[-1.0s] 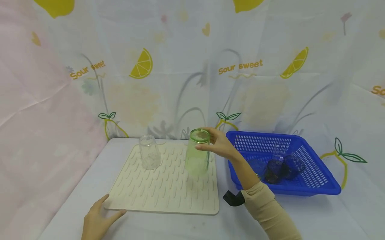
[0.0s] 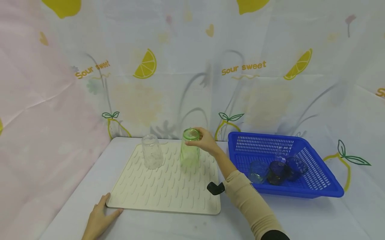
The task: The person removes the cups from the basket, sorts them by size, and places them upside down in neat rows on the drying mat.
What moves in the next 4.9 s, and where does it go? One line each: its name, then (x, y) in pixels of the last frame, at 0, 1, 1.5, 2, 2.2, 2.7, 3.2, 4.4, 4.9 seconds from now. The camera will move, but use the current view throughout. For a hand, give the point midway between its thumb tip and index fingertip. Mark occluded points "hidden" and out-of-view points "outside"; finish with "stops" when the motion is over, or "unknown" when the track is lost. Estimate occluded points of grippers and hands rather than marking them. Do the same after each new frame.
right hand: (185, 136) (186, 138) (187, 139) (185, 140) (186, 140) (189, 140) (198, 142) (245, 157) (256, 165)

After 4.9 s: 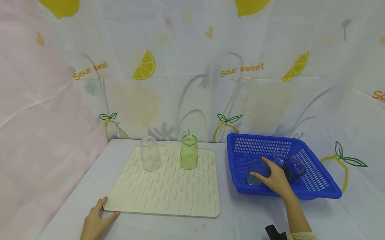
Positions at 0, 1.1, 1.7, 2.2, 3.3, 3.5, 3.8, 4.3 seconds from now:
short pale green glass: (256, 174) (253, 175) (253, 173) (255, 165) (237, 164) (232, 164) (223, 164) (211, 167)
left hand: (108, 206) (108, 206) (108, 207) (109, 200) (172, 170) (180, 168) (192, 166) (203, 163)
right hand: (255, 166) (249, 173) (249, 173) (255, 162) (236, 159) (231, 160) (220, 161) (208, 162)

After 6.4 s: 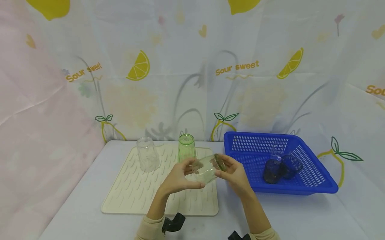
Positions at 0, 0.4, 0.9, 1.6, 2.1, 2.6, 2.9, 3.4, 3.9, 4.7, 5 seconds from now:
short pale green glass: (208, 169) (207, 170) (205, 170) (194, 170) (182, 172) (171, 173) (162, 175) (145, 178) (134, 181) (130, 182) (129, 181)
left hand: (199, 173) (203, 184) (193, 180) (127, 193) (107, 210) stops
right hand: (211, 164) (203, 166) (200, 163) (188, 162) (176, 165) (164, 166) (154, 169) (137, 171) (125, 176) (127, 181) (127, 182)

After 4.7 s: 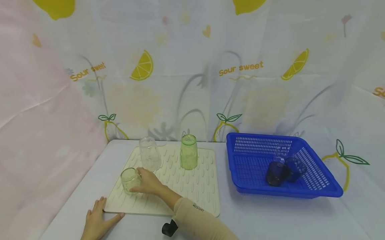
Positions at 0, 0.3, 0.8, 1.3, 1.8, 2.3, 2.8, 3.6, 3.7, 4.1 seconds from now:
right hand: (129, 180) (129, 181) (125, 180) (130, 180) (133, 181) (143, 179) (154, 177) (171, 176) (174, 177) (185, 177)

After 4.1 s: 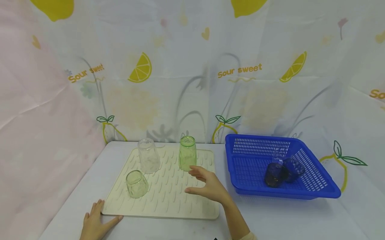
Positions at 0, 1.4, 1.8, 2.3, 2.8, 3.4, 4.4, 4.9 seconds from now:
right hand: (184, 178) (246, 171) (258, 172) (268, 169) (264, 171) (268, 168) (265, 176) (265, 168)

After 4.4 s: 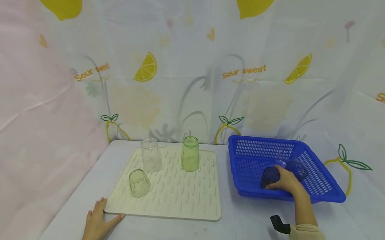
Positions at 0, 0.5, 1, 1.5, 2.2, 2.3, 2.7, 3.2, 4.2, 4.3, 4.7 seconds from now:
short dark brown glass: (270, 178) (272, 171) (273, 169) (273, 168) (265, 171) (264, 172) (251, 175) (236, 178) (213, 180) stops
right hand: (268, 178) (268, 170) (271, 166) (270, 166) (261, 169) (260, 170) (247, 172) (230, 175) (210, 179) (210, 179) (206, 183)

